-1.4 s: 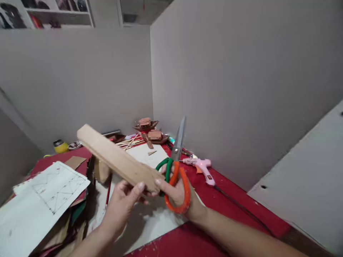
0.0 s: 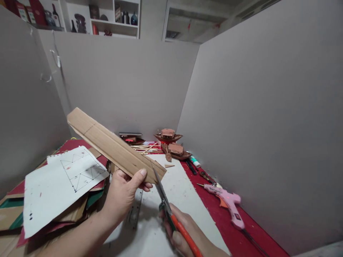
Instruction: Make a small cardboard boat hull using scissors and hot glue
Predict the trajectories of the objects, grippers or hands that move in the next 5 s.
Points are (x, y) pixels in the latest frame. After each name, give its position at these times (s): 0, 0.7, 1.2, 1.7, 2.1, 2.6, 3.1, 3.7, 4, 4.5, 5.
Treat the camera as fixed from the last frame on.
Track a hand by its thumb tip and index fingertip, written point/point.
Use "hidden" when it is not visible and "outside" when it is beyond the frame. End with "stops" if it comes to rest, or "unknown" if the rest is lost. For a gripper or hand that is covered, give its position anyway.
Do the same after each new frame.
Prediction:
long pointed cardboard strip: (117, 148) (116, 149) (116, 148) (121, 153) (122, 152) (123, 152) (123, 152) (126, 153) (129, 155) (134, 159) (115, 148)
orange and green scissors: (169, 213) (172, 215) (171, 213) (173, 212) (173, 210) (176, 211) (175, 210) (173, 210) (174, 212) (177, 206) (173, 213)
left hand: (147, 169)/(149, 172) (149, 170)/(151, 173) (149, 170)/(150, 173) (153, 175)/(154, 178) (147, 172)/(149, 173) (147, 171)/(148, 170) (148, 172)/(150, 172) (148, 172)/(152, 174) (148, 171)/(152, 173) (155, 178)/(157, 180) (145, 170)/(145, 169)
right hand: (172, 234)/(165, 224) (171, 228)/(168, 233) (171, 224)/(171, 233) (171, 224)/(178, 233) (172, 222)/(172, 229) (174, 222)/(180, 232) (174, 222)/(172, 227) (170, 219)/(177, 232) (170, 221)/(179, 232) (174, 214)/(178, 227) (172, 227)/(168, 225)

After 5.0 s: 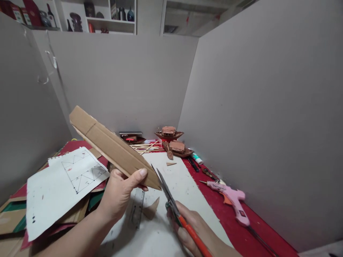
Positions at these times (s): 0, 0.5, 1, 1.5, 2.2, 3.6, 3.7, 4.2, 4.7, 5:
long pointed cardboard strip: (115, 148) (116, 148) (119, 149) (119, 149) (116, 150) (115, 147) (114, 148) (115, 184) (184, 197) (211, 216)
orange and green scissors: (176, 213) (177, 215) (176, 215) (175, 213) (180, 203) (176, 210) (182, 200) (209, 181) (229, 177) (239, 168)
left hand: (146, 169)/(146, 169) (148, 171)/(148, 172) (149, 172)/(149, 172) (149, 173)/(149, 171) (146, 168)/(148, 169) (148, 173)/(148, 172) (148, 172)/(149, 171) (186, 211)/(188, 227) (184, 211)/(191, 186) (220, 180)/(211, 181)
right hand: (175, 228)/(171, 224) (181, 231)/(173, 232) (174, 226)/(180, 234) (171, 225)/(179, 233) (178, 214)/(180, 221) (173, 220)/(182, 230) (178, 208)/(180, 219) (191, 192)/(189, 191) (217, 202)/(210, 201) (236, 181)/(214, 188)

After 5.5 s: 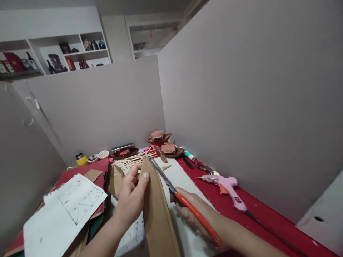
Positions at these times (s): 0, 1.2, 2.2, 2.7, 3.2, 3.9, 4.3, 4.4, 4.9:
long pointed cardboard strip: (159, 218) (157, 225) (156, 224) (155, 225) (165, 217) (172, 202) (171, 213) (170, 216) (161, 217)
orange and green scissors: (175, 193) (177, 197) (178, 200) (176, 197) (174, 193) (172, 190) stops
left hand: (151, 171)/(152, 167) (152, 174)/(155, 173) (153, 174)/(155, 176) (152, 172)/(153, 172) (145, 166)/(144, 165) (154, 162)/(148, 160) (162, 187)/(155, 183) (160, 189)/(154, 186) (152, 201)/(147, 195)
right hand: (177, 209)/(176, 207) (174, 210)/(179, 214) (172, 208)/(185, 218) (169, 203)/(181, 212) (177, 199)/(183, 200) (176, 206)/(177, 214) (175, 224)/(178, 229) (175, 228)/(177, 232) (180, 235)/(178, 243)

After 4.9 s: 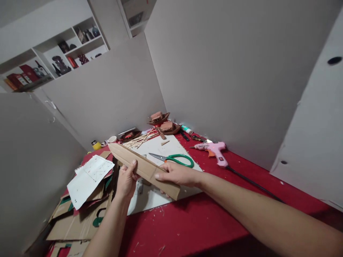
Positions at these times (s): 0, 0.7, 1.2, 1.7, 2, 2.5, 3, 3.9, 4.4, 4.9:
long pointed cardboard strip: (145, 169) (139, 168) (127, 163) (116, 170) (103, 174) (99, 181) (105, 182) (113, 184) (91, 180) (107, 159)
orange and green scissors: (168, 158) (168, 158) (170, 160) (168, 161) (173, 167) (164, 181) (156, 180) (161, 175) (168, 170) (173, 154)
left hand: (138, 161)/(138, 159) (149, 171)/(150, 180) (138, 166)/(138, 168) (130, 165)/(131, 166) (118, 165)/(120, 165) (114, 169)/(118, 168) (123, 171)/(126, 170) (136, 174)/(141, 178) (120, 166)/(123, 168) (134, 166)/(135, 171)
right hand: (153, 176)/(156, 183) (152, 181)/(151, 186) (173, 162)/(173, 160) (174, 168)/(175, 163) (174, 182)/(177, 181) (157, 204)/(166, 197) (148, 202)/(153, 198) (151, 188)/(158, 196) (159, 179)/(174, 183) (163, 163)/(167, 158)

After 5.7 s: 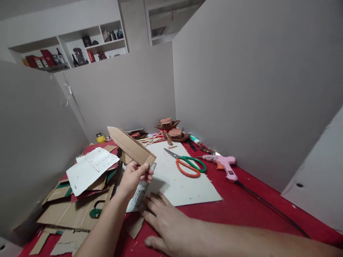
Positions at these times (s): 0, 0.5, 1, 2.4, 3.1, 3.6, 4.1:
long pointed cardboard strip: (132, 147) (135, 150) (148, 161) (166, 191) (168, 181) (165, 173) (167, 174)
left hand: (151, 163)/(149, 168) (152, 165)/(151, 169) (148, 160)/(150, 165) (163, 170)/(161, 181) (166, 174)/(161, 185) (165, 176)/(157, 186) (168, 179)/(161, 187)
right hand: (145, 244)/(137, 208) (156, 178)/(152, 176) (158, 169)/(163, 177) (162, 173)/(166, 179) (166, 172)/(170, 174) (164, 175)/(167, 179) (165, 178)/(169, 180)

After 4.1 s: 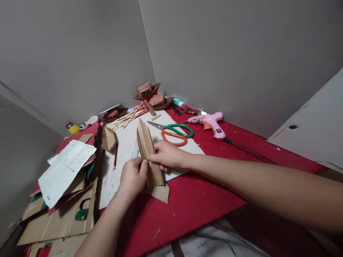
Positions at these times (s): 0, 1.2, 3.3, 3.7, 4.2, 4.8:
long pointed cardboard strip: (149, 156) (142, 171) (144, 164) (124, 156) (130, 163) (138, 170)
left hand: (150, 161)/(144, 172) (138, 154)/(142, 158) (145, 162)/(146, 157) (123, 149)/(125, 149) (132, 158)/(134, 162) (133, 155)/(136, 152)
right hand: (148, 160)/(151, 162) (143, 166)/(147, 170) (143, 167)/(152, 168) (145, 163)/(146, 163) (150, 166)/(145, 164) (144, 153)/(143, 153)

